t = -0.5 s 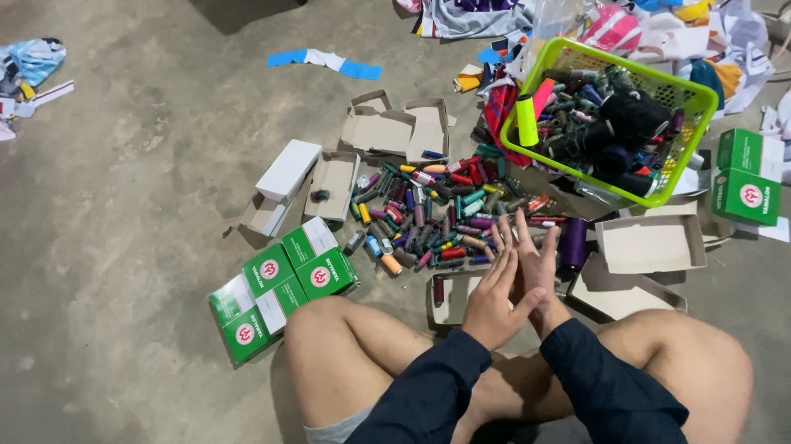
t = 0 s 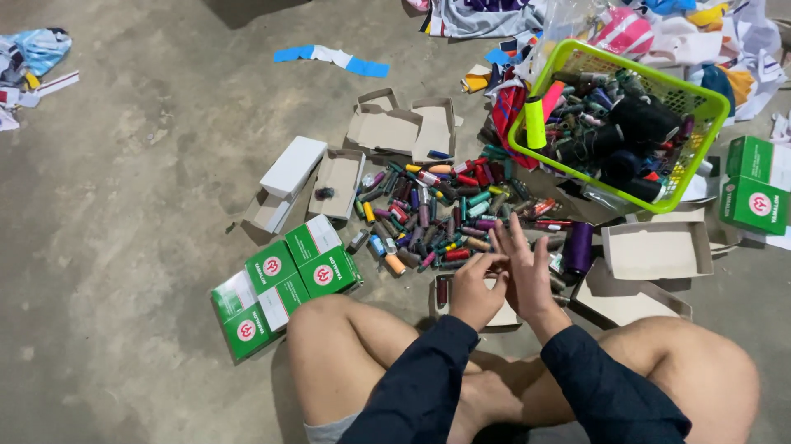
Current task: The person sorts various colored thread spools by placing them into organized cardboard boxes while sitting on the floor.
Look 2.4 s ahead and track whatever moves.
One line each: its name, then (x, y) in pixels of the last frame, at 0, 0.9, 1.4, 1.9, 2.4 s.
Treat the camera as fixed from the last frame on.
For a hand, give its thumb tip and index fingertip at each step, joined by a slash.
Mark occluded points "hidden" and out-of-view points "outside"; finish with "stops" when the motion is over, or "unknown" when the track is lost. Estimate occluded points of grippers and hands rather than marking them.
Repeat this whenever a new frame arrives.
left hand: (506, 274)/(508, 259) (495, 276)/(490, 273) (491, 281)/(487, 281) (489, 282)/(484, 283) (485, 280)/(479, 277)
right hand: (551, 236)/(513, 213) (518, 243)/(474, 228) (505, 252)/(466, 237) (502, 251)/(465, 240) (498, 250)/(463, 241)

